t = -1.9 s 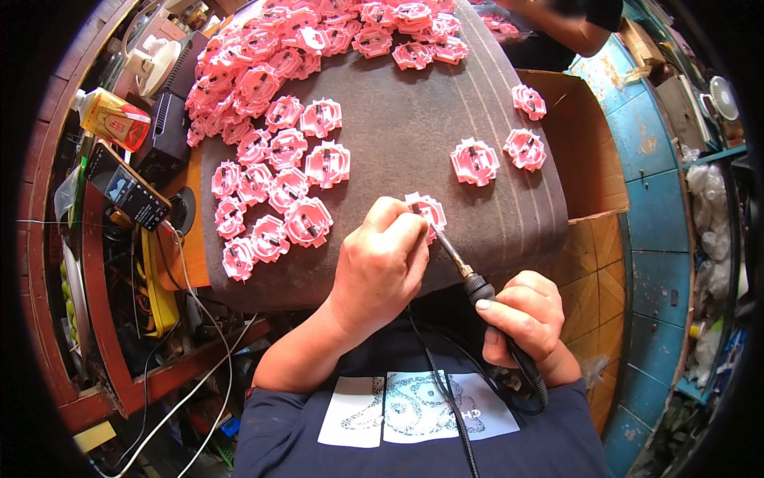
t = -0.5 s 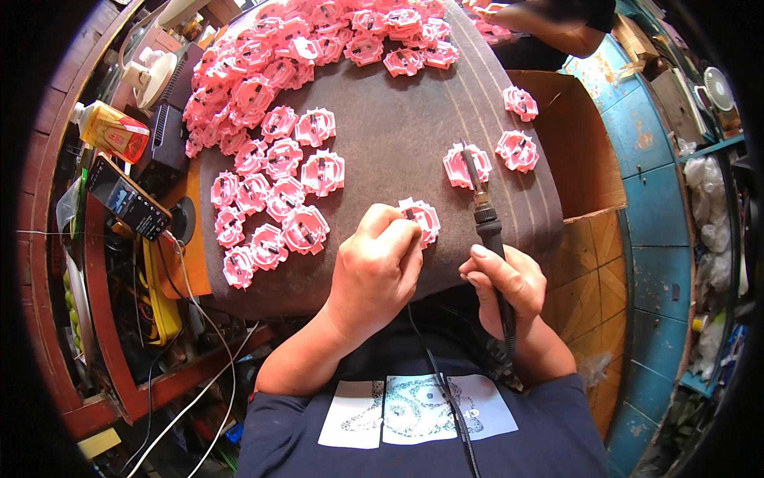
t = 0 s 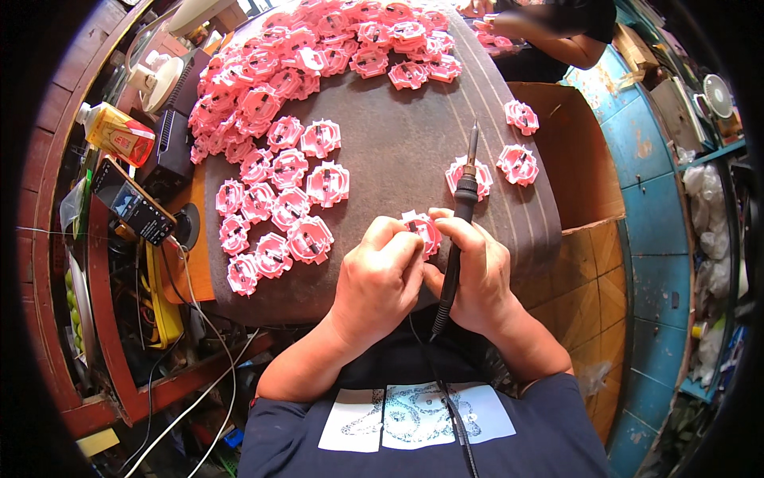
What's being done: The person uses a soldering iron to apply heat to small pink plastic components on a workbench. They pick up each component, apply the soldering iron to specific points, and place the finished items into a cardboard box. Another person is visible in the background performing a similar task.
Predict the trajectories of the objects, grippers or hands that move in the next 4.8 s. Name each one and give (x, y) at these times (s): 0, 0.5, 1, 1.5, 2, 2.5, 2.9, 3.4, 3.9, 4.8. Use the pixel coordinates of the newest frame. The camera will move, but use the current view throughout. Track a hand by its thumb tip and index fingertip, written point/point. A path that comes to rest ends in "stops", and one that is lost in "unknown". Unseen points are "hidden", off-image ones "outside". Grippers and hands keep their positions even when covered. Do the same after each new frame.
soldering iron: (466, 194) (464, 193) (523, 152) (535, 184) (455, 182) (440, 180) (441, 187) (448, 183) (439, 206) (452, 275)
pink plastic component: (420, 233) (418, 233) (469, 180) stops
pink plastic component: (310, 239) (310, 239) (317, 232) (328, 228) (398, 235) (398, 225) (402, 222) (398, 222) stops
left hand: (420, 252)/(420, 247) (419, 254)/(418, 242) (336, 265)/(330, 247) (345, 253)/(336, 231) (396, 270)/(400, 240) (397, 261)/(411, 234) (400, 256)/(411, 234) (406, 244)/(408, 232) (400, 246)/(408, 229) (398, 248)/(400, 237)
right hand: (422, 265)/(439, 222) (420, 259)/(439, 214) (474, 204)/(497, 161) (469, 236)/(501, 214) (437, 245)/(432, 212) (430, 242)/(419, 211) (428, 252)/(415, 222) (428, 246)/(423, 216) (412, 262)/(408, 241) (448, 316)/(461, 291)

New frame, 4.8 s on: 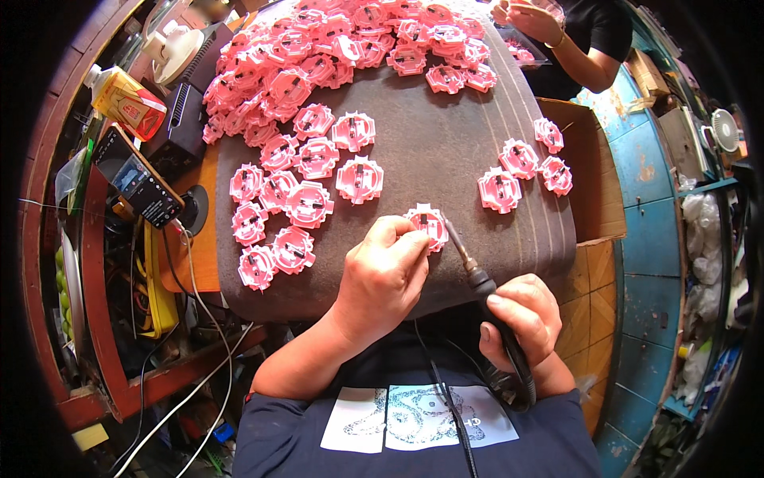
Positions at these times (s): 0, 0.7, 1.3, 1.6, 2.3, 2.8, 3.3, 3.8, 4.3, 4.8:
soldering iron: (481, 283) (474, 301) (490, 287) (507, 223) (473, 184) (470, 187) (469, 186) (531, 176) (475, 217) (478, 201)
pink plastic component: (426, 227) (427, 227) (427, 227) (427, 226) (426, 227) (427, 226) (428, 228) (471, 189) stops
pink plastic component: (359, 179) (359, 179) (359, 179) (359, 179) (359, 179) (359, 179) (359, 179) (402, 213) (422, 239) (422, 235)
left hand: (424, 252)/(428, 241) (420, 253)/(428, 239) (422, 253)/(428, 240) (422, 253)/(427, 240) (423, 253)/(429, 237) (423, 253)/(429, 237) (413, 241)/(415, 224) (408, 245)/(407, 210) (421, 271)/(431, 231) (425, 267)/(434, 247)
right hand: (473, 323)/(491, 299) (479, 325)/(485, 313) (484, 320)/(500, 300) (470, 275)/(474, 249) (429, 253)/(446, 205) (428, 256)/(443, 210) (427, 253)/(443, 210) (469, 226)/(490, 193) (435, 269)/(440, 247) (441, 257)/(452, 233)

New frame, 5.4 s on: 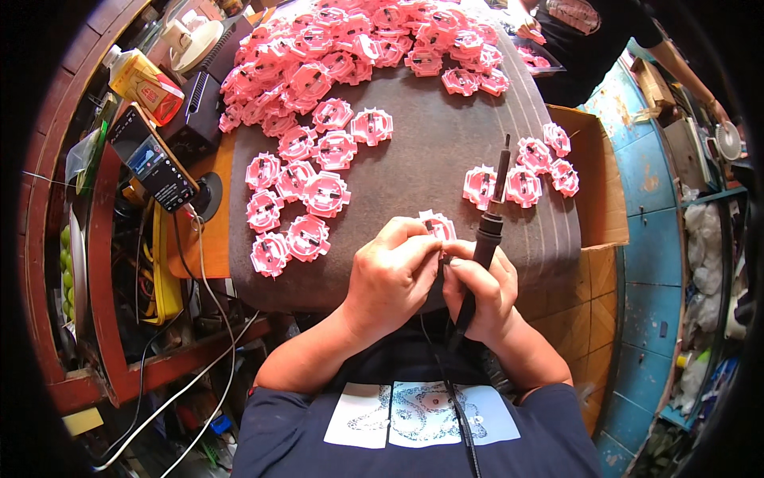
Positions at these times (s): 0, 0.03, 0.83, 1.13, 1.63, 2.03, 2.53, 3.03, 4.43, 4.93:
soldering iron: (489, 229) (490, 228) (506, 242) (490, 296) (485, 300) (485, 300) (485, 300) (494, 247) (468, 198) (465, 197)
right hand: (443, 277)/(454, 263) (443, 275)/(454, 260) (471, 325)/(503, 260) (484, 329)/(496, 309) (482, 329)/(490, 314) (483, 329)/(489, 316) (484, 327)/(489, 315) (468, 291)/(471, 260) (440, 259)/(449, 221) (438, 255)/(448, 216)

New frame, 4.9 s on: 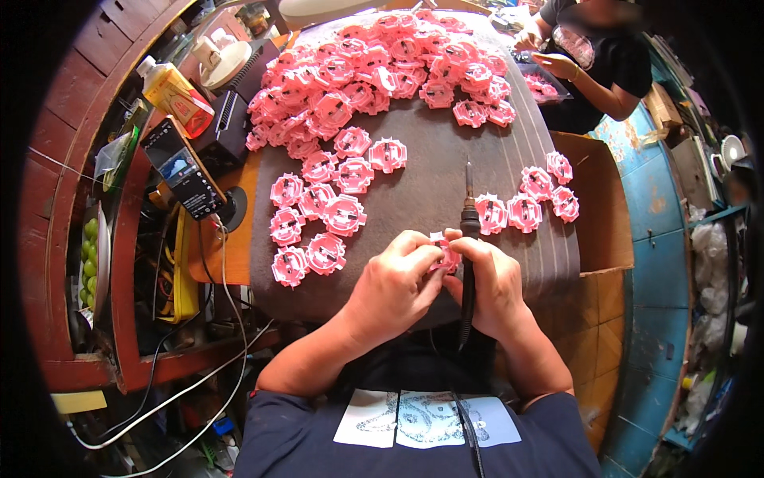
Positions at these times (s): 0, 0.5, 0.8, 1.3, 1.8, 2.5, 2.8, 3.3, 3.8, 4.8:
soldering iron: (469, 221) (531, 178) (509, 221) (489, 230) (481, 228) (485, 251) (480, 246) (501, 279) (486, 313) (487, 315)
pink plastic component: (524, 213) (562, 221) stops
pink plastic component: (489, 214) (540, 195) stops
pink plastic component: (443, 253) (500, 198) stops
pink plastic component: (387, 154) (401, 155) (441, 216) (453, 240) (447, 244) stops
pink plastic component: (536, 183) (554, 177) stops
left hand: (439, 266)/(443, 254) (385, 164)/(385, 152) (428, 233)/(424, 219) (442, 264)/(443, 247) (445, 276)/(455, 254) (448, 269)/(451, 258) (442, 265)/(450, 254) (443, 268)/(445, 260) stops
right hand: (444, 273)/(453, 238) (499, 217)/(511, 184) (469, 261)/(488, 235) (457, 274)/(464, 247) (457, 277)/(460, 250) (451, 288)/(458, 270) (450, 284)/(456, 265) (476, 350)/(505, 291) (484, 343)/(492, 322) (488, 342)/(494, 323)

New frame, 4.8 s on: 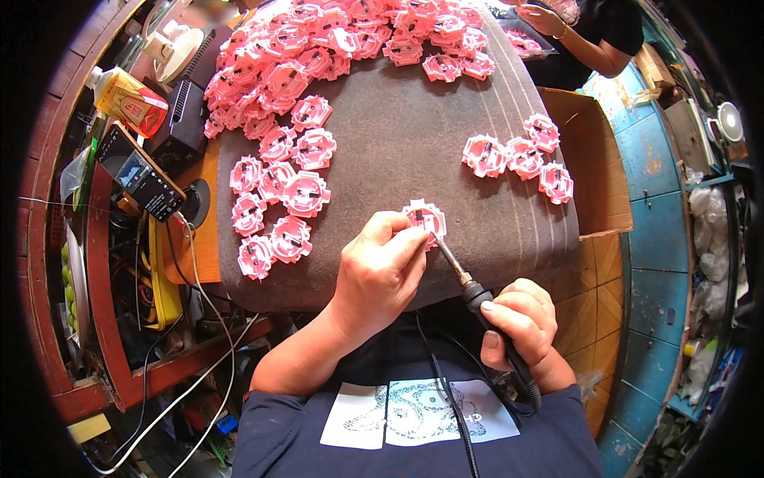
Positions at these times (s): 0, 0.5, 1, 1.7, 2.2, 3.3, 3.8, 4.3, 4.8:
soldering iron: (476, 296) (489, 249) (457, 185) (458, 184) (467, 176) (459, 216) (456, 206) (449, 205) (444, 204)
pink plastic component: (425, 222) (425, 222) (425, 222) (424, 223) (430, 214) (480, 176) stops
pink plastic component: (306, 194) (306, 194) (306, 194) (306, 194) (310, 193) (424, 226) (426, 220) (420, 220) (418, 218)
left hand: (422, 246)/(426, 235) (422, 247)/(426, 233) (426, 247)/(427, 231) (427, 247)/(430, 230) (322, 216)/(312, 184) (411, 273)/(432, 226) (414, 254)/(434, 231) (412, 249)/(420, 239) (409, 249)/(417, 242)
right hand: (479, 326)/(485, 306) (471, 287)/(480, 268) (429, 253)/(438, 207) (431, 252)/(437, 207) (439, 234)/(448, 193) (428, 265)/(430, 246) (429, 264)/(437, 231) (421, 260)/(434, 223) (420, 263)/(430, 220)

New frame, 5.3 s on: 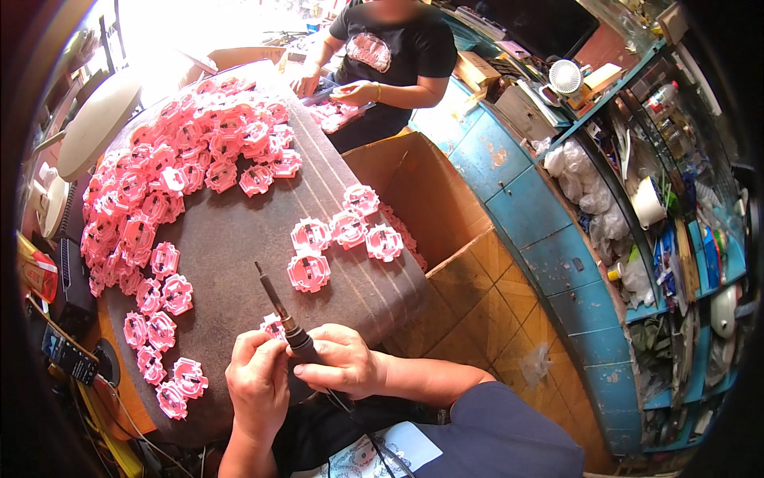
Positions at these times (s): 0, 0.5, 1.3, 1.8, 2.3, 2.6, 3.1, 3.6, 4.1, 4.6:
soldering iron: (298, 342) (297, 336) (344, 342) (349, 369) (347, 371) (347, 371) (348, 370) (337, 333) (296, 289) (295, 287)
right hand: (303, 380)/(292, 366) (303, 375)/(289, 361) (362, 415)/(347, 355) (363, 397)/(350, 378) (362, 397)/(348, 380) (363, 395)/(349, 381) (363, 397)/(349, 380) (339, 369)/(335, 351) (301, 353)/(285, 318) (296, 352)/(283, 314)

